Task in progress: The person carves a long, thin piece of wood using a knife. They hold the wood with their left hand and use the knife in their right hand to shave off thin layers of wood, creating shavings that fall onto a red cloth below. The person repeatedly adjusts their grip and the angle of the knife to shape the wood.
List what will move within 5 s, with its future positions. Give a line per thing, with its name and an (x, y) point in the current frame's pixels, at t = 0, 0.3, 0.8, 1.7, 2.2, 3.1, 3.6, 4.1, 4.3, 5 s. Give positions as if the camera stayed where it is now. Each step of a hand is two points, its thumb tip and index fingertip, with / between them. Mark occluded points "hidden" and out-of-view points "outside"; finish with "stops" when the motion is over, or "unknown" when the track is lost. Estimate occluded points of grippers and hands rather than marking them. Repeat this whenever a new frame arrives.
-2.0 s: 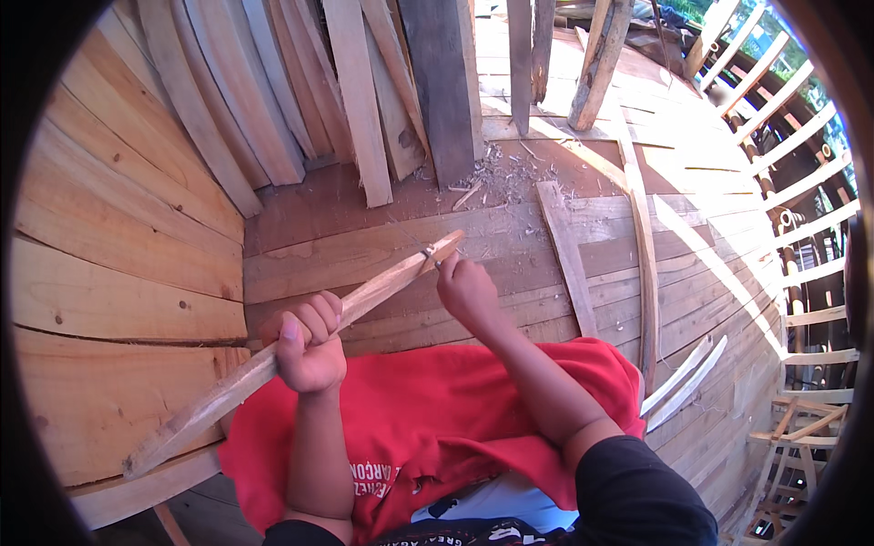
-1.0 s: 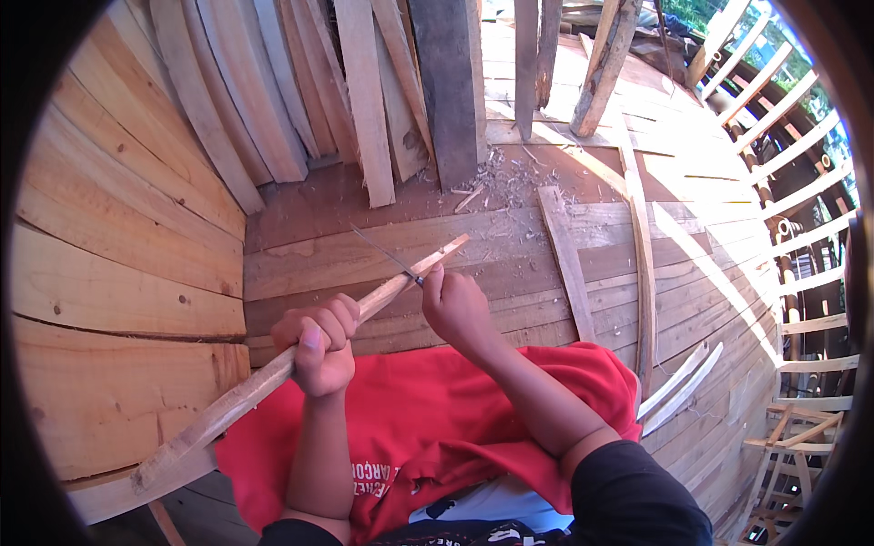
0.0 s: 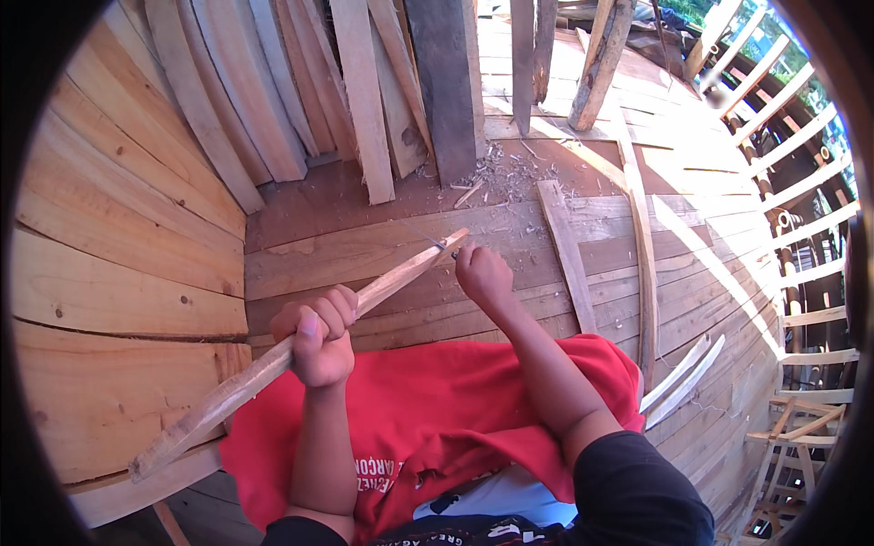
long curved wooden strip: (314, 332) (315, 329) (311, 330) (323, 330) (322, 331) (334, 336) (323, 324) (322, 325) (319, 330) (326, 323)
small carving knife: (448, 251) (451, 251) (415, 272) (417, 264) (426, 261) (425, 261) (452, 243) (443, 248) (414, 263) (444, 247)
left hand: (314, 318)/(314, 344) (313, 319)/(311, 342) (301, 317)/(307, 343) (305, 320)/(309, 348) (313, 323)/(312, 345) (329, 336)/(321, 351) (312, 319)/(310, 340) (313, 320)/(311, 341) (302, 317)/(306, 342) (307, 311)/(312, 340)
right hand: (462, 250)/(464, 274) (459, 252)/(461, 278) (446, 259)/(451, 288) (453, 249)/(455, 280) (455, 248)/(458, 276) (451, 250)/(455, 279) (468, 245)/(470, 271) (456, 247)/(457, 273) stops

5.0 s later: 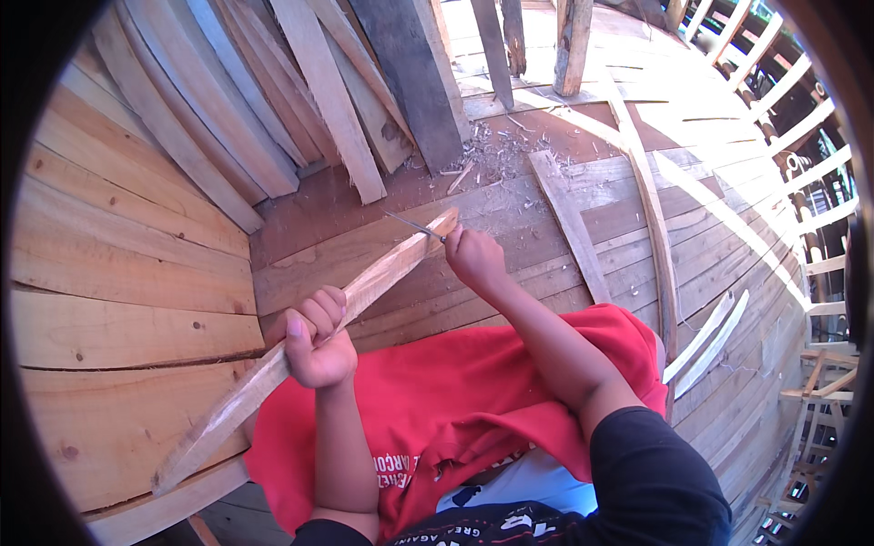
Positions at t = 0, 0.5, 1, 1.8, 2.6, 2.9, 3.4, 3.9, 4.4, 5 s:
long curved wooden strip: (314, 330) (313, 333) (308, 335) (310, 335) (307, 335) (306, 332) (301, 331) (297, 328) (306, 332) (314, 349)
small carving knife: (437, 236) (435, 237) (408, 253) (410, 248) (429, 241) (452, 233) (433, 232) (406, 272) (409, 278) (459, 261)
left hand: (292, 322)/(306, 349) (288, 323)/(304, 348) (281, 321)/(301, 348) (282, 321)/(301, 347) (282, 320)/(301, 348) (287, 322)/(304, 347) (314, 317)/(319, 325) (271, 298)/(289, 316) (282, 307)/(297, 325) (300, 314)/(317, 333)
right hand: (447, 235)/(453, 263) (437, 238)/(445, 270) (431, 241)/(441, 271) (425, 247)/(440, 269) (432, 244)/(449, 264) (456, 235)/(467, 256) (443, 237)/(462, 257) (426, 276)/(440, 291) (414, 284)/(431, 299) (450, 271)/(462, 287)

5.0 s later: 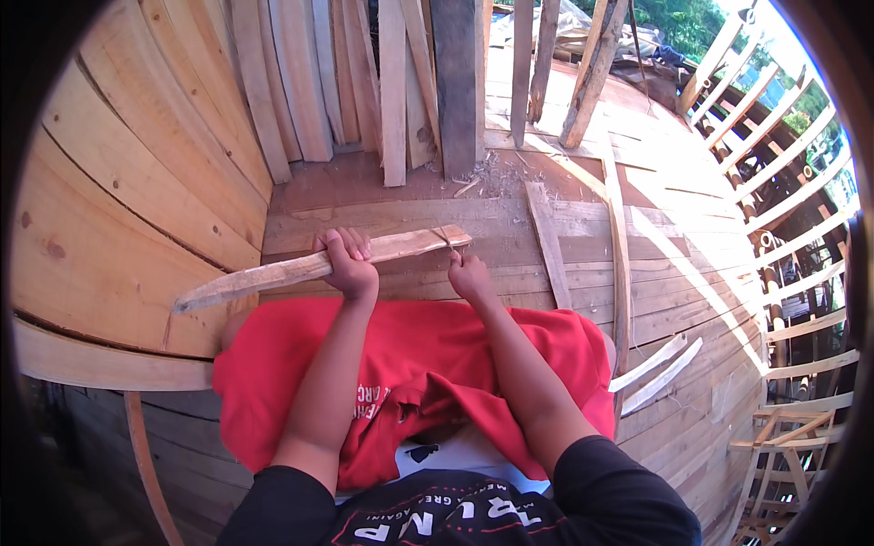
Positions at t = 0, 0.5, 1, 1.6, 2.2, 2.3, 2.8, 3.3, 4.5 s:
long curved wooden strip: (328, 262) (314, 257) (314, 259) (315, 257) (314, 259) (311, 261) (319, 263) (320, 258) (323, 241)
small carving knife: (449, 246) (431, 242) (420, 247) (445, 242) (443, 243) (416, 249) (435, 248) (468, 259) (439, 231)
left hand: (328, 229)/(336, 249) (317, 228)/(324, 249) (314, 228)/(323, 249) (316, 227)/(324, 247) (324, 224)/(331, 244) (319, 228)/(325, 246) (324, 225)/(332, 245) (329, 224)/(335, 243) (325, 215)/(325, 227)
right hand: (441, 251)/(446, 270) (434, 247)/(440, 265) (431, 247)/(439, 265) (444, 246)/(449, 264) (449, 248)/(455, 266) (433, 250)/(440, 268) (441, 254)/(449, 273) (466, 258)/(473, 274) (443, 235)/(449, 254)

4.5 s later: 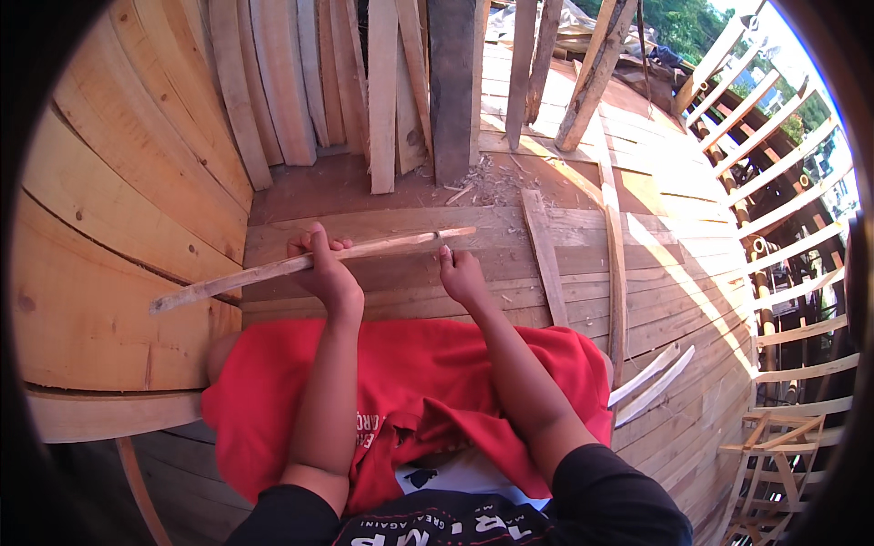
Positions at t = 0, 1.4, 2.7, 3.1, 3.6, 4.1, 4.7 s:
long curved wooden strip: (317, 259) (336, 315) (311, 304) (308, 292) (294, 279) (305, 271) (306, 268)
small carving knife: (441, 242) (423, 256) (414, 260) (422, 255) (406, 253) (422, 244) (427, 245)
left hand: (319, 230)/(319, 243) (362, 294)/(345, 318) (334, 302)/(316, 321) (313, 284)/(300, 310) (274, 263)/(281, 302) stops
right hand: (445, 247)/(450, 266) (441, 250)/(438, 270) (442, 254)/(442, 276) (447, 252)/(446, 273) (426, 244)/(426, 272) (442, 240)/(437, 264) (442, 240)/(439, 267)

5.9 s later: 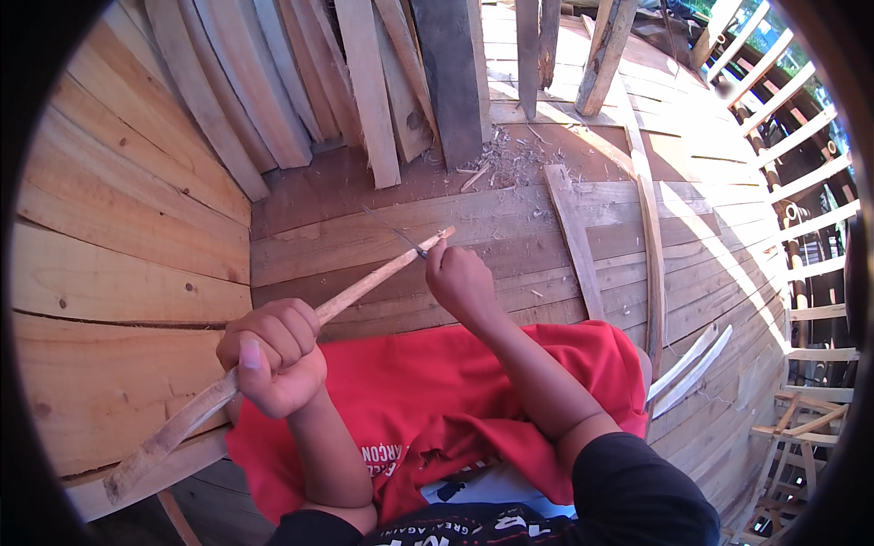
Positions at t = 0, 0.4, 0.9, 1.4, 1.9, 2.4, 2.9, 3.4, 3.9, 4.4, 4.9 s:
long curved wooden strip: (287, 341) (269, 326) (187, 388) (168, 415) (168, 411) (172, 406) (173, 408) (168, 404) (169, 403) (171, 402) (178, 398)
small carving knife: (419, 251) (477, 245) (423, 282) (443, 274) (486, 291) (528, 245) (474, 260) (449, 240) (477, 211) (505, 244) (518, 286)
left hand: (245, 345)/(269, 374) (218, 321)/(243, 353) (154, 381)/(189, 406) (132, 397)/(169, 421) (135, 390)/(173, 416) (140, 378)/(175, 408) (137, 385)/(174, 413) (135, 383)/(170, 411) unknown
right hand: (444, 241)/(446, 268) (488, 232)/(494, 256) (446, 295)/(442, 285) (487, 295)/(454, 272) (533, 288)/(499, 282) (557, 268)/(530, 248) (515, 279)/(485, 261) (478, 257)/(458, 234) (497, 238)/(481, 213) (542, 264)/(514, 246) (566, 281)/(530, 279)

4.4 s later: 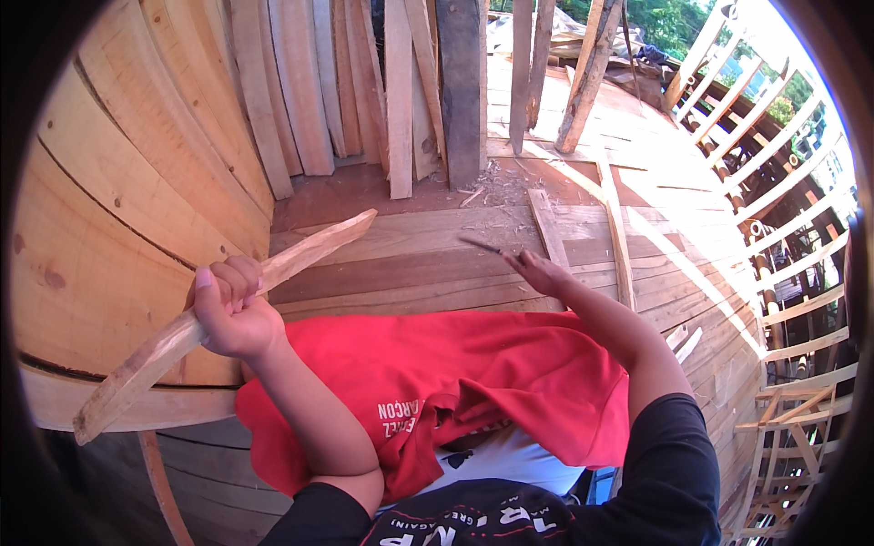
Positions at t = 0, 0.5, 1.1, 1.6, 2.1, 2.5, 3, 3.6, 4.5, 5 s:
long curved wooden strip: (228, 300) (239, 295) (251, 286) (265, 280) (265, 280) (268, 279) (300, 271) (360, 274) (389, 264) (376, 267)
small carving knife: (496, 251) (506, 286) (564, 247) (562, 242) (553, 269) (556, 261) (553, 223) (474, 259) (458, 257) (463, 256)
left hand: (200, 270)/(221, 313) (211, 267)/(229, 308) (220, 257)/(238, 300) (239, 251)/(252, 298) (240, 253)/(253, 297) (246, 249)/(260, 296) (290, 239)/(297, 284) (372, 242)/(370, 283) (411, 223)/(405, 266) (356, 235)/(363, 272)
right hand: (526, 269)/(503, 252) (547, 282)/(517, 278) (581, 254)/(583, 251) (575, 255)/(575, 251) (572, 263)/(571, 260) (574, 259)/(575, 255) (561, 239)/(567, 241) (479, 254)/(478, 278) (472, 256)/(472, 270) (472, 255)/(474, 274)

